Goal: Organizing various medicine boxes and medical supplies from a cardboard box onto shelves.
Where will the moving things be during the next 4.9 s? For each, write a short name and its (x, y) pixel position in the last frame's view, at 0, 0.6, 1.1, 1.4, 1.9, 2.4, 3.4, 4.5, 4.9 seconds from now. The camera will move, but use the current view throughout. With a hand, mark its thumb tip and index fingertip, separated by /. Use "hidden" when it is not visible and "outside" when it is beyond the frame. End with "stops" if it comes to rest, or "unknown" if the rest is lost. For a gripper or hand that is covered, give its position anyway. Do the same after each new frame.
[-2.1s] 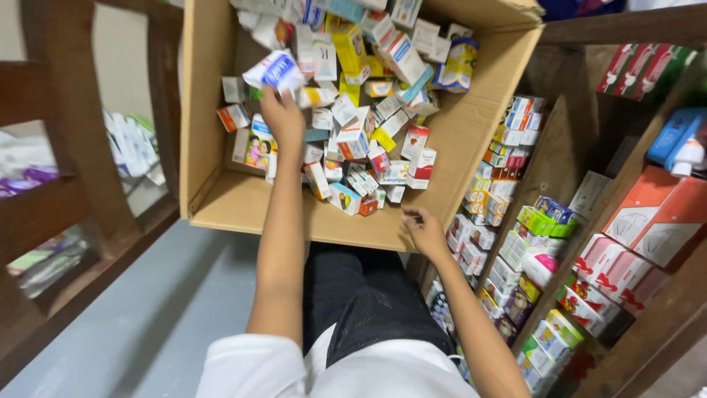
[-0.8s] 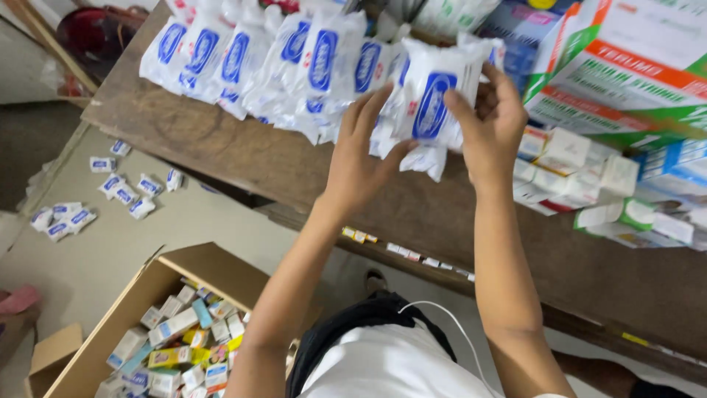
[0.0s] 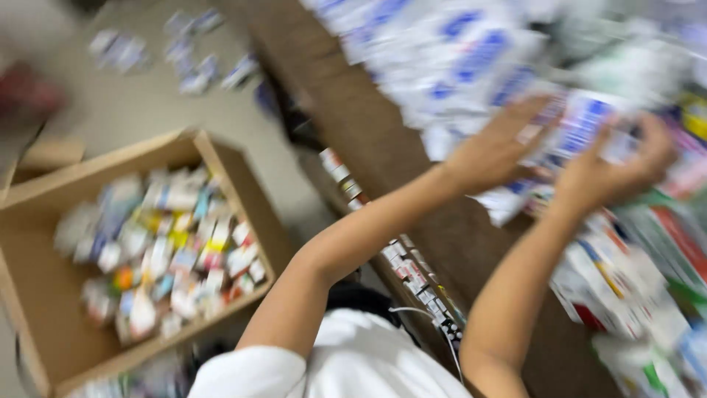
white and blue cotton pack: (585, 124) hidden hidden hidden hidden (611, 150) stops
white and blue cotton pack: (66, 253) (66, 253) (147, 253) (130, 271) (193, 230) (457, 193) (589, 94) hidden hidden
left hand: (547, 177)/(561, 112) (142, 252)/(131, 252) (148, 248)/(138, 256) (134, 281)/(135, 286) (197, 250)/(179, 228) (433, 211)/(429, 178) (514, 145)/(558, 68) (159, 318)/(139, 325) (168, 314)/(156, 319)
right hand: (608, 121)/(638, 121) (247, 261)/(249, 251) (276, 322)/(282, 316) (251, 302)/(257, 294) (204, 239)/(209, 221) (453, 206)/(482, 171) (611, 81)/(629, 73) (187, 227)/(190, 226) (189, 225)/(195, 213)

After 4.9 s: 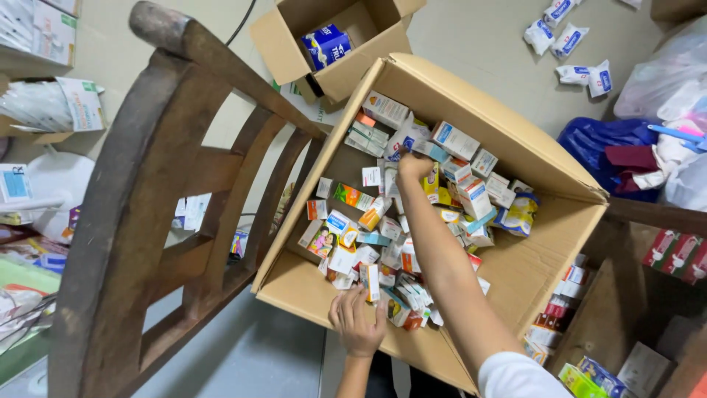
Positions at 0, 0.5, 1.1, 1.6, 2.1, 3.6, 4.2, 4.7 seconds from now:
left hand: (380, 301)/(364, 292) (425, 294)/(417, 266) outside outside outside outside unknown
right hand: (405, 147)/(422, 141) (482, 307)/(495, 315) outside outside outside outside outside outside

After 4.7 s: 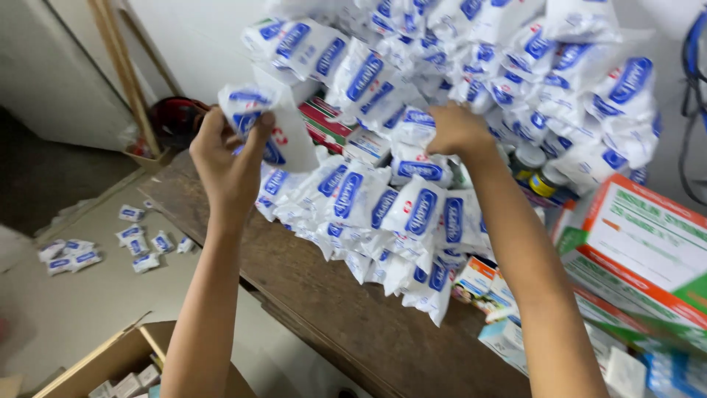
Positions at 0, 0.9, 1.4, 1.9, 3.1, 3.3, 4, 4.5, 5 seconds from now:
large open cardboard box: (127, 367) (127, 367) (127, 367) (127, 367) (127, 367) (127, 367) outside outside outside
white and blue cotton pack: (265, 124) (235, 196) (352, 154) (435, 96) hidden hidden hidden hidden hidden
white and blue cotton pack: (418, 127) (412, 132) (448, 135) hidden hidden hidden hidden hidden hidden
left hand: (268, 114)/(256, 114) (225, 182)/(219, 187) (345, 139)/(339, 139) (435, 101)/(440, 89) outside outside outside outside outside
right hand: (426, 142)/(426, 102) (387, 156)/(398, 131) (438, 160)/(454, 113) (511, 162)/(512, 137) (161, 396)/(151, 384) outside outside outside outside

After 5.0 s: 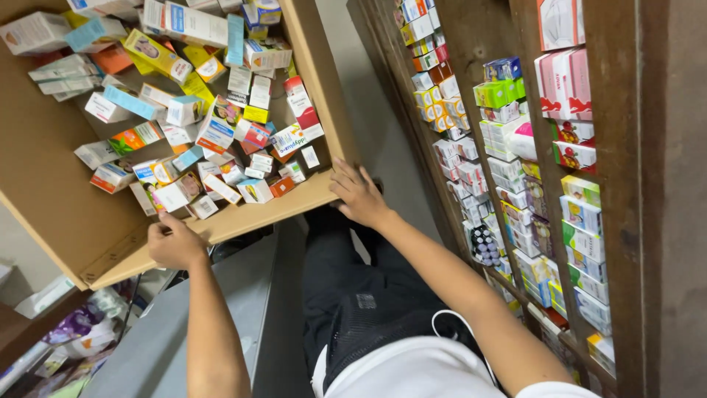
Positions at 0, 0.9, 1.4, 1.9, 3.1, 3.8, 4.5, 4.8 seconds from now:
large open cardboard box: (177, 122) (154, 88) (146, 80) (117, 83) (130, 119) (135, 130) (138, 130) (146, 93)
left hand: (163, 211)/(176, 230) (169, 212)/(130, 223) (265, 192)/(265, 194) (224, 198)/(233, 206) (224, 215)/(224, 218) (235, 231)/(239, 236) (229, 236)/(228, 245) (212, 213)/(209, 220)
right hand: (340, 209)/(333, 191) (332, 185)/(344, 176) (305, 40)/(292, 10) outside outside outside outside outside

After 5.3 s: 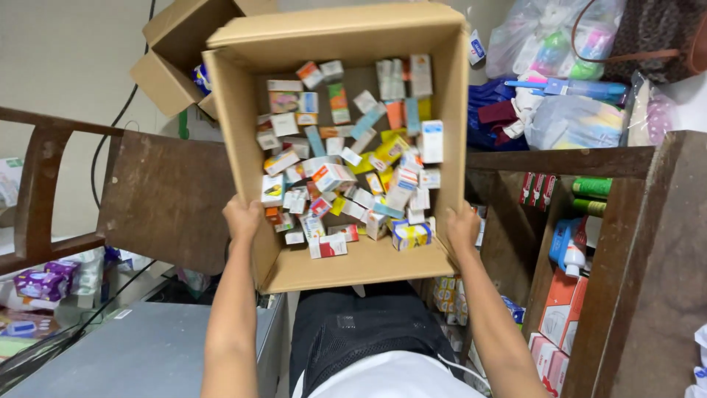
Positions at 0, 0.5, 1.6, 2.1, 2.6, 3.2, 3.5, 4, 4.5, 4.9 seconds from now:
large open cardboard box: (345, 155) (386, 155) (403, 138) (488, 153) (424, 120) (479, 137) (476, 133) (465, 139) (475, 147) (506, 124)
yellow and purple medicine box: (412, 234) (412, 234) (412, 234) (412, 234) (412, 234) (412, 234) (412, 234) (500, 194) (507, 196) (525, 184)
left hand: (254, 201)/(249, 195) (292, 168)/(287, 167) (328, 205)/(317, 213) unknown
right hand: (448, 208)/(456, 201) (475, 215)/(480, 211) (482, 168)/(481, 163) (510, 155)/(511, 150) (490, 174)/(494, 162) (513, 189)/(515, 190) (516, 188)/(518, 187) (507, 193)/(510, 187) (499, 186)/(504, 181) (513, 214)/(521, 209)

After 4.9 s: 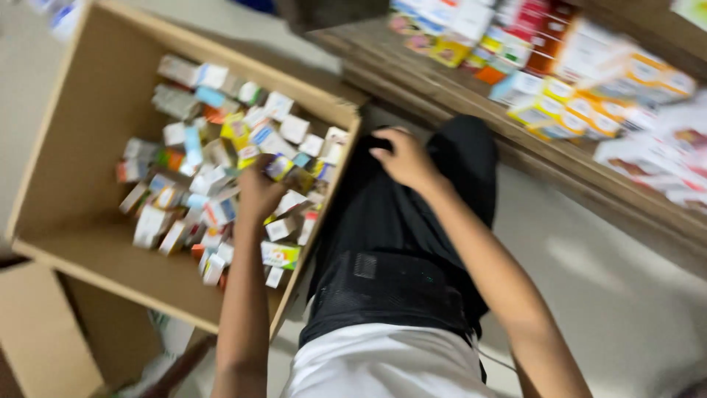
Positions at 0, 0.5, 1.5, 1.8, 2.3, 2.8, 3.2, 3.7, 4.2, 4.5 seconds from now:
yellow and purple medicine box: (283, 169) (304, 230) (304, 230) (304, 230) (304, 230) (304, 230) (304, 230) (304, 230) hidden hidden
white, blue and orange paracetamol box: (271, 142) (269, 130) (575, 124) outside outside outside outside outside outside outside
slim light blue medicine box: (297, 177) (297, 177) (297, 177) (297, 177) (297, 177) (297, 177) (297, 177) (299, 176) (291, 193) (291, 193)
small white medicine box: (294, 128) (294, 128) (294, 128) (294, 128) (294, 128) (294, 128) (294, 128) (294, 128) (309, 143) (310, 163)
left hand: (292, 180)/(274, 159) (290, 130)/(258, 131) (540, 154)/(551, 88) (616, 29)/outside (644, 10)/outside (674, 27)/outside (678, 39)/outside (307, 181)/(284, 172) (323, 157)/(296, 142) (320, 170)/(299, 162)
right hand: (374, 151)/(377, 134) (382, 181)/(383, 168) (568, 134)/(581, 122) (613, 152)/(607, 142) (554, 205)/(545, 200) (541, 198)/(531, 196) (519, 202)/(515, 196) (518, 208)/(514, 199) (474, 222)/(471, 212) (468, 233)/(466, 222)

